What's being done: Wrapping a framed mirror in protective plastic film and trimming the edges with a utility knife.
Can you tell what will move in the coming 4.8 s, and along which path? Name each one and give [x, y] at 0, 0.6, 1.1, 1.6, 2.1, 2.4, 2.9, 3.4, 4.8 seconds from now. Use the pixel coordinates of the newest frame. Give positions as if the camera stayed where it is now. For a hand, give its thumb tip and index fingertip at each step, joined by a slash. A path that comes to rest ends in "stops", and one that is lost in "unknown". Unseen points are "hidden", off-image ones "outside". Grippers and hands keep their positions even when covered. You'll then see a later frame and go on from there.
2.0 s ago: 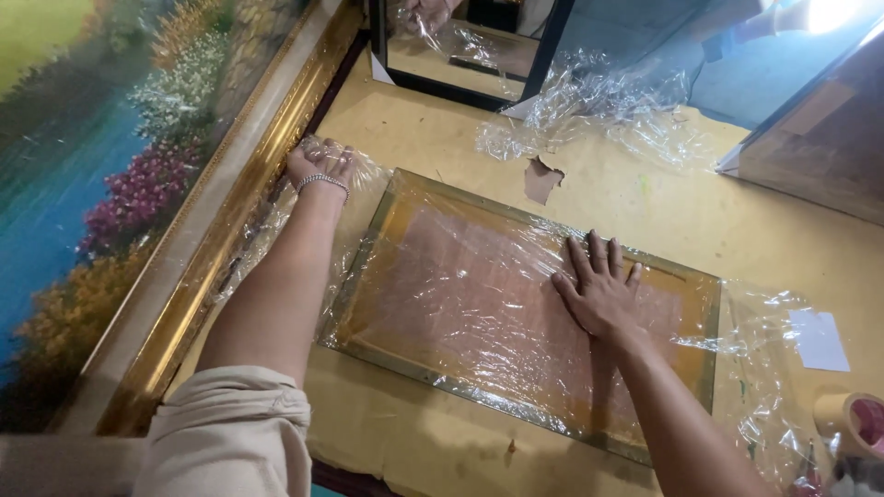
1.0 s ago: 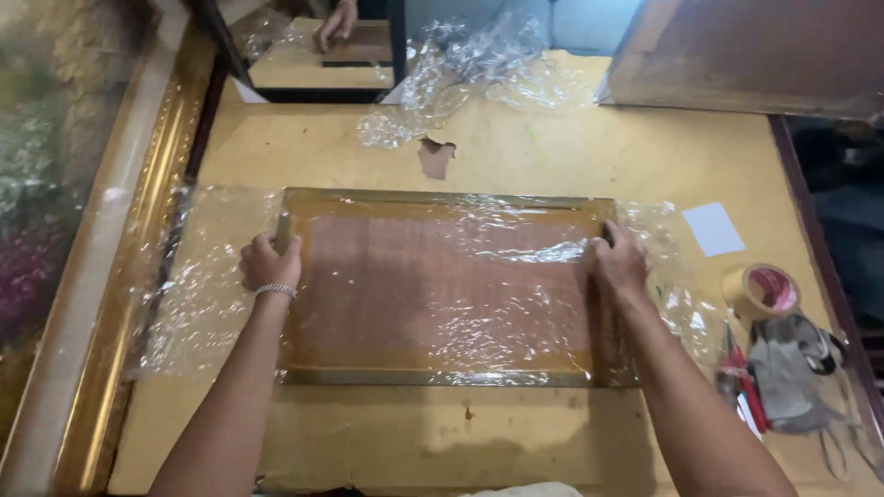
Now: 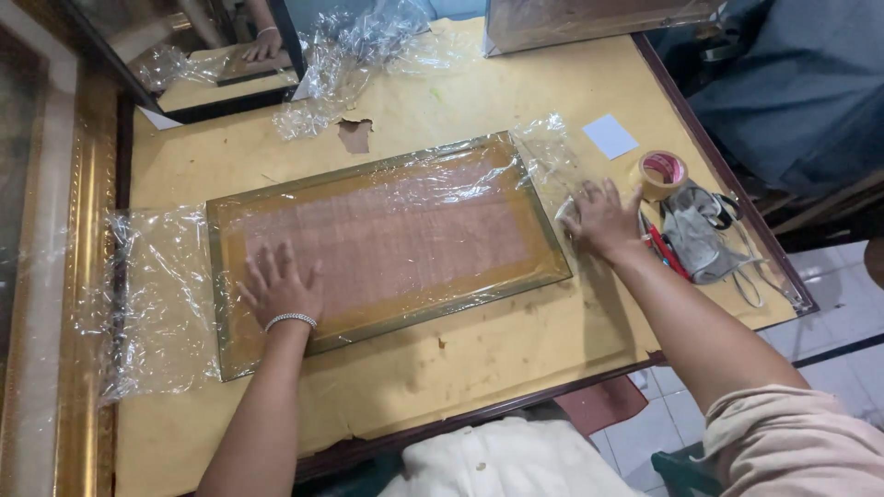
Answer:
metal stapler with blue tips: [689, 300] [689, 300] [689, 300] [689, 300] [677, 310] [686, 318] [752, 216] hidden [650, 124]
red utility knife: [666, 251] [666, 251] [666, 251] [667, 236] [676, 230] [684, 250] [749, 132] [625, 106] [624, 114]
screwdriver with gray and red handle: [654, 261] [654, 261] [654, 261] [659, 259] [666, 233] [670, 254] [739, 130] [619, 107] [609, 125]
gray cloth face mask: [696, 237] [696, 237] [696, 237] [696, 237] [716, 213] [718, 221] [724, 219] [725, 206] [725, 206]
left hand: [321, 266]/[289, 244] [496, 270]/[475, 238] [502, 269]/[479, 236] [502, 267]/[480, 237] [503, 266]/[482, 234] [500, 269]/[480, 236] [572, 243]/[558, 211] stops
right hand: [563, 212]/[570, 192] [634, 232]/[634, 175] [671, 218]/[659, 201] [673, 250]/[694, 229] [690, 252]/[700, 231] [690, 272]/[708, 260] [745, 146]/[766, 136] [636, 127]/[648, 106] [573, 213]/[558, 184]

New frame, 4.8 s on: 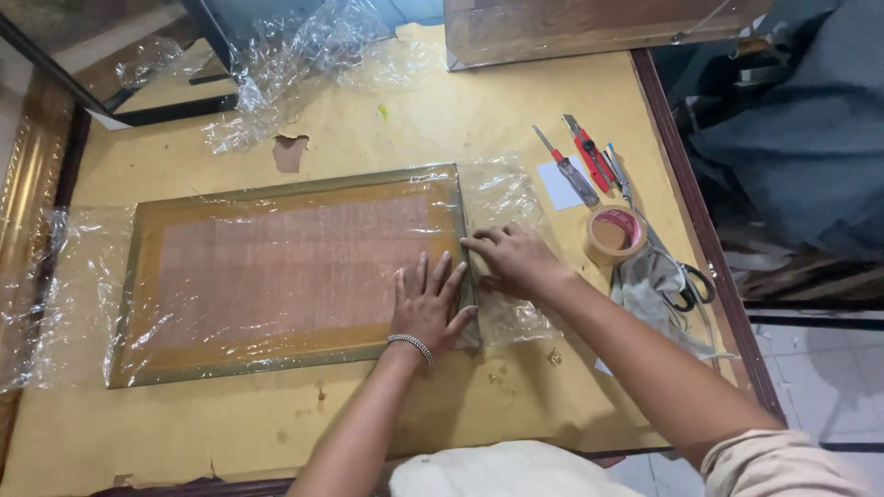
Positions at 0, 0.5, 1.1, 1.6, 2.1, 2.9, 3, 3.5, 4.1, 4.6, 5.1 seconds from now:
left hand: [472, 311]/[462, 267] [386, 279]/[379, 263] [358, 329]/[356, 285] [247, 297]/[221, 262] [410, 294]/[393, 260] [375, 260]/[377, 253] [383, 262]/[384, 256] [401, 286]/[397, 279] [402, 278]/[380, 279] [402, 275]/[379, 274] [459, 315]/[455, 272]
right hand: [478, 277]/[468, 241] [553, 252]/[558, 246] [420, 320]/[429, 281] [487, 289]/[485, 256] [486, 282]/[479, 263] [500, 258]/[491, 258] [490, 276]/[485, 259] [492, 278]/[489, 273] [492, 267]/[511, 268] [417, 328]/[429, 280] [456, 294]/[467, 254]

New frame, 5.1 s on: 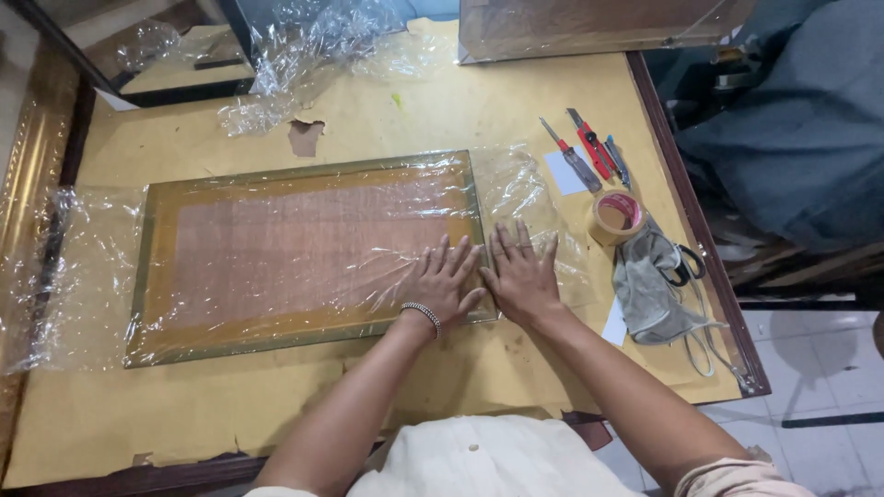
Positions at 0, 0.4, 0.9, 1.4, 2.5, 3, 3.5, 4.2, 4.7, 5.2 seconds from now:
metal stapler with blue tips: [617, 160] [617, 160] [615, 156] [646, 131] [521, 251] [527, 237] [531, 261] stops
left hand: [483, 290]/[477, 250] [488, 294]/[480, 249] [497, 296]/[483, 247] [492, 296]/[475, 245] [487, 299]/[476, 247] [489, 299]/[473, 249] [448, 258]/[452, 235] [448, 217]/[449, 199] [459, 198]/[455, 194] [470, 201]/[459, 171]
right hand: [481, 269]/[489, 232] [495, 251]/[499, 220] [617, 158]/[619, 154] [634, 129]/[644, 127] [491, 259]/[502, 256] [518, 238]/[513, 244] [516, 237]/[515, 228] [491, 199]/[485, 189] [487, 201]/[485, 183] [487, 187]/[484, 177]

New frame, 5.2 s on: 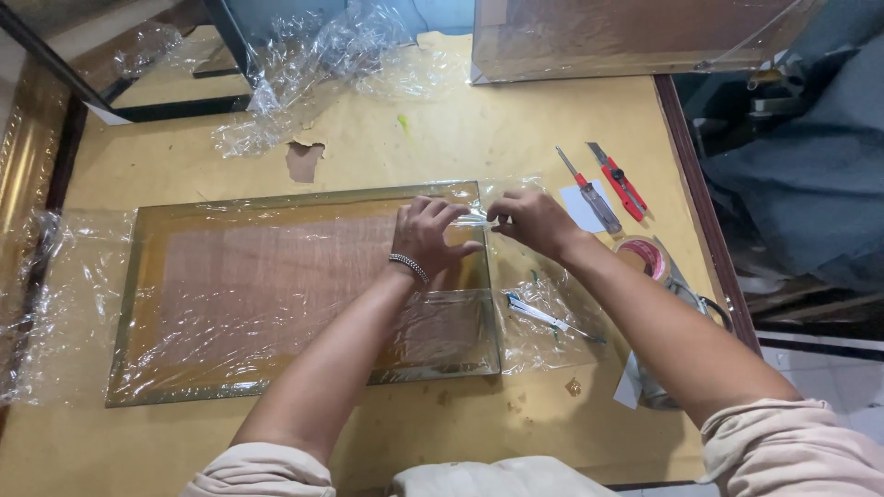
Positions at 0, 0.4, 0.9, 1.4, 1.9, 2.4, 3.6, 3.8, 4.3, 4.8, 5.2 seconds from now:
clear plastic film sheet: [307, 290] [308, 291] [308, 289] [309, 288] [308, 291] [309, 294] [300, 292] [300, 292] [300, 292] [299, 288] [282, 306]
metal stapler with blue tips: [541, 315] [541, 315] [541, 315] [541, 315] [536, 309] [507, 258] [505, 261] [462, 291] [445, 276] [478, 284] [478, 284]
left hand: [476, 244]/[465, 212] [466, 221]/[458, 228] [462, 245]/[453, 251] [454, 265]/[461, 254] [471, 289]/[480, 254] [472, 293]/[476, 261] [454, 311]/[450, 263] [433, 368]/[431, 328] [187, 357]/[184, 328] [200, 290]/[206, 280] [113, 359]/[113, 322]
right hand: [495, 228]/[493, 218] [486, 239]/[485, 219] [493, 240]/[491, 243] [501, 254]/[498, 259] [535, 317]/[543, 303] [501, 269]/[503, 254] [486, 273]/[493, 278] [427, 295]/[453, 316] [413, 303]/[425, 279] [393, 325]/[387, 314] [394, 319]/[390, 312]

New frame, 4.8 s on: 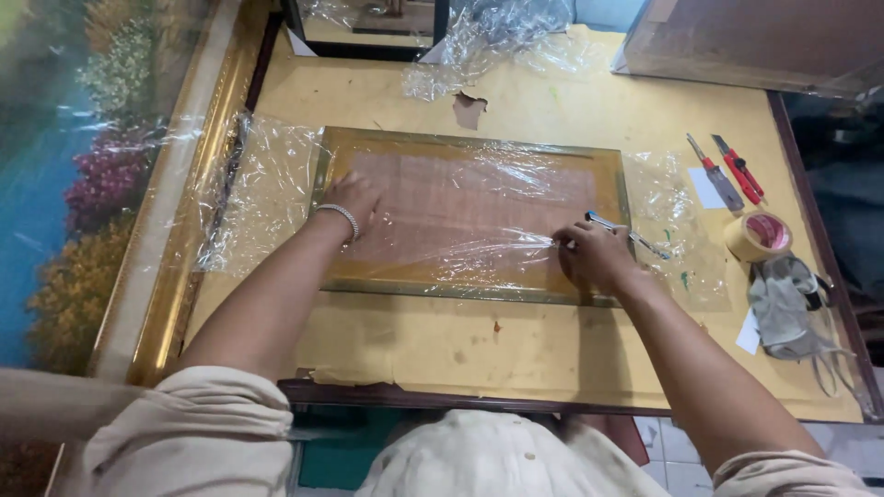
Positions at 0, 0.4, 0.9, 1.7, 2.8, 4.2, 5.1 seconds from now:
left hand: [372, 205]/[372, 200] [341, 235]/[330, 208] [227, 224]/[215, 181] [246, 214]/[250, 195] [256, 192]/[248, 187] [331, 240]/[321, 207] [305, 242]/[291, 209]
right hand: [564, 250]/[558, 240] [575, 240]/[568, 236] [526, 237]/[518, 211] [430, 227]/[424, 216] [300, 266]/[302, 226] [408, 263]/[412, 228] [375, 259]/[378, 225]

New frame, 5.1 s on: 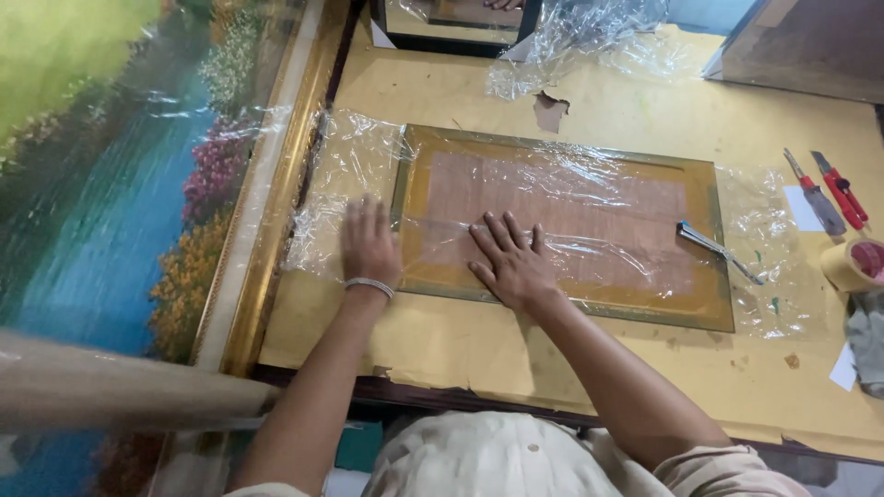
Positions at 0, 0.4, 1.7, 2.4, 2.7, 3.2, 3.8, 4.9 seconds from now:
clear plastic film sheet: [552, 224] [550, 225] [548, 229] [548, 229] [548, 229] [549, 222] [552, 216] [544, 206]
metal stapler with blue tips: [718, 248] [718, 248] [417, 217] [434, 226] [461, 211] [507, 230] [501, 252] [501, 252]
left hand: [393, 242]/[383, 208] [441, 268]/[433, 225] [399, 251]/[386, 215] [397, 250]/[385, 210] [398, 247]/[389, 210] [396, 206]/[385, 201] [380, 130]/[378, 131] [386, 148]/[379, 114]
right hand: [469, 266]/[470, 231] [575, 240]/[582, 206] [410, 225]/[401, 206] [407, 229]/[391, 204] [453, 200]/[448, 203] [491, 207]/[496, 233] [458, 174]/[454, 146] [432, 144]/[420, 141]

